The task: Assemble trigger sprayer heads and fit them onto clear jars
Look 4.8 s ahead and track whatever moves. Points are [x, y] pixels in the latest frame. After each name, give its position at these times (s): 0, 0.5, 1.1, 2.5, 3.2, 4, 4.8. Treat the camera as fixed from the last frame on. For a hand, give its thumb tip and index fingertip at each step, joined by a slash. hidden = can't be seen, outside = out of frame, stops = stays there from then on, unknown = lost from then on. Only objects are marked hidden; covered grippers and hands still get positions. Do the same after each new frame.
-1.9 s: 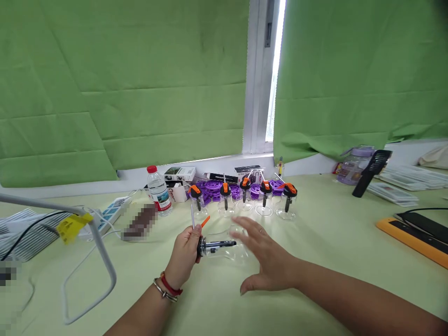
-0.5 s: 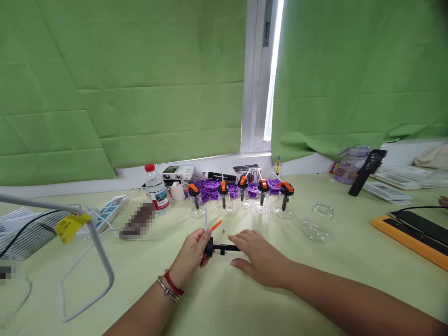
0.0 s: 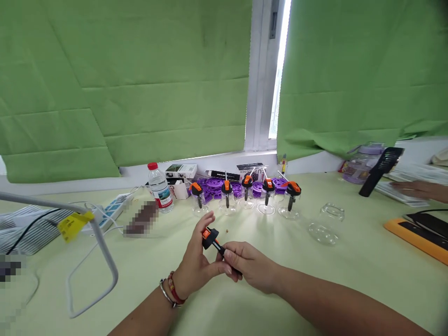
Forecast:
black sprayer cap with metal nozzle: [209, 237] [215, 232] [215, 232] [210, 230] [202, 230] [199, 237] [192, 234]
orange trigger lever: [206, 233] [213, 226] [212, 227] hidden hidden hidden [186, 248]
black pump tube: [230, 261] [229, 260] [228, 255] [219, 244] [216, 248] [242, 240] [246, 235]
left hand: [231, 269]/[212, 221] [235, 269]/[214, 219] [234, 263]/[217, 226] [226, 248]/[213, 231] [225, 254]/[204, 227] [212, 243]/[198, 223] [239, 256]/[247, 252]
right hand: [222, 249]/[223, 268] [221, 240]/[219, 259] [221, 237]/[218, 256] [227, 245]/[220, 249] [227, 248]/[223, 258] [248, 237]/[247, 240] [250, 227]/[250, 230]

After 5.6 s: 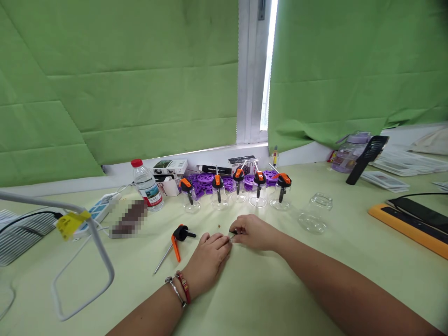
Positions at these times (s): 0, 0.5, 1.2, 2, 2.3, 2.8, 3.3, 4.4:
small metal spring: [232, 236] [239, 224] [237, 221] [240, 226] stops
left hand: [229, 253]/[237, 249] [227, 252]/[235, 249] [228, 254]/[234, 252] [227, 256]/[233, 252] [224, 254]/[229, 250] [214, 246]/[214, 253] [214, 247]/[217, 244] [226, 250]/[221, 229]
right hand: [234, 238]/[232, 237] [242, 223]/[242, 225] [238, 223]/[231, 219] [238, 220]/[236, 214] [242, 228]/[238, 223] [240, 226]/[236, 222] stops

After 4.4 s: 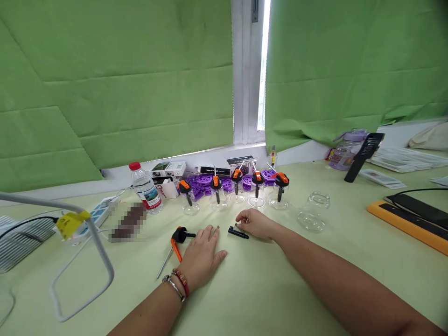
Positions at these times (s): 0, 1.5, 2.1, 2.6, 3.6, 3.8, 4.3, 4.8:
black sprayer cap with metal nozzle: [181, 234] [206, 247] [210, 264] [188, 289] [187, 230] [161, 219] [155, 224] [161, 246]
orange trigger lever: [176, 249] [198, 249] [199, 262] [165, 291] [192, 255] [203, 248] [187, 247] [185, 243]
left hand: [224, 251]/[220, 230] [202, 254]/[208, 247] [211, 270]/[213, 258] [178, 296]/[191, 275] [192, 232]/[194, 225] [170, 217]/[169, 212] [162, 224]/[154, 217] [152, 243]/[160, 242]
right hand: [238, 226]/[236, 223] [220, 260]/[218, 257] [223, 261]/[213, 257] [226, 254]/[220, 261] [189, 244]/[195, 251] [196, 246]/[204, 249] [190, 260]/[195, 259] [191, 238]/[193, 233]

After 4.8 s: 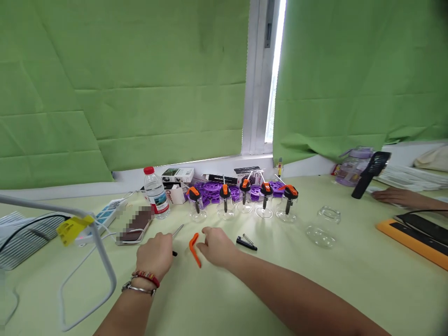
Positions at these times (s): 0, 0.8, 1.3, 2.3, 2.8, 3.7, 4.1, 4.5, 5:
black sprayer cap with metal nozzle: [171, 251] [160, 249] stops
clear jar: [198, 210] [198, 210] [215, 263] [189, 277] [189, 279] [188, 279] [188, 282] [188, 278] [186, 267]
black and orange sprayer head: [194, 194] [194, 194] [207, 217] [191, 233] [191, 233] [190, 233] [191, 235] [189, 232] [179, 228]
left hand: [162, 248]/[169, 247] [205, 204]/[197, 200] [204, 246]/[218, 224] [183, 260]/[202, 242] [184, 260]/[204, 243] [181, 258]/[207, 242] [188, 245]/[206, 243] [186, 241]/[205, 241] [177, 237]/[192, 232]
right hand: [200, 245]/[202, 240] [278, 243]/[275, 244] [264, 217]/[256, 228] [225, 215]/[228, 227] [226, 223]/[226, 221] [227, 226]/[232, 220] [225, 219]/[226, 225] [226, 225]/[228, 221] [237, 245]/[232, 250]

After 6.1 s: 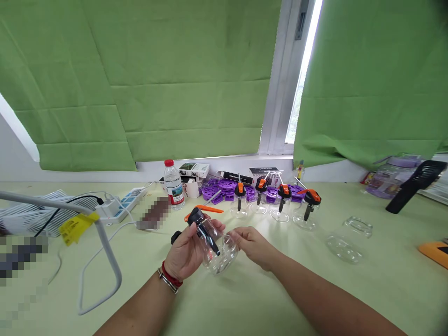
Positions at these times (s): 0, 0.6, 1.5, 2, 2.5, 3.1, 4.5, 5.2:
clear jar: [218, 249] [233, 241] [237, 243] [259, 247] [327, 255] [332, 234] [335, 231] [335, 231]
black and orange sprayer head: [197, 218] [205, 236] [208, 238] [204, 236] [205, 233] [210, 236] [226, 233] [224, 234]
left hand: [198, 224]/[209, 220] [206, 220]/[204, 234] [205, 223]/[205, 237] [204, 219]/[205, 239] [203, 218]/[206, 236] [211, 221]/[212, 238] [247, 281]/[220, 218] [244, 276]/[226, 225]
right hand: [232, 230]/[226, 245] [233, 229]/[233, 228] [243, 224]/[235, 214] [254, 258]/[250, 263] [317, 264]/[326, 244] [328, 245]/[344, 228] [238, 255]/[233, 273] [236, 253]/[231, 271]

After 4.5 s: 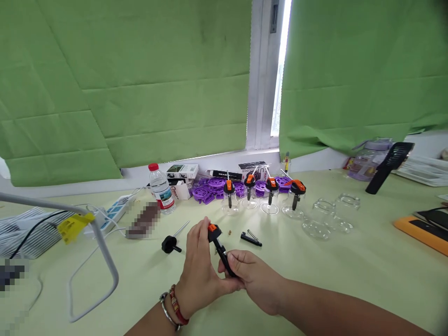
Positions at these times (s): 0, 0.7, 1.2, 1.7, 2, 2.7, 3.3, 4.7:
black and orange sprayer head: [214, 233] [213, 235] [211, 232] [213, 232] [212, 232] [213, 233] [213, 233] [197, 226]
left hand: [239, 279]/[206, 219] [235, 274]/[215, 225] [224, 253]/[212, 226] [225, 251]/[214, 228] [225, 251]/[213, 228] [225, 250]/[213, 229] [227, 251]/[213, 228] [222, 255]/[206, 228]
right hand: [226, 254]/[224, 272] [225, 252]/[222, 271] [226, 253]/[217, 248] [231, 254]/[219, 249] [230, 252]/[222, 254] [228, 253]/[219, 251] [232, 248]/[224, 251] [220, 242]/[223, 259]

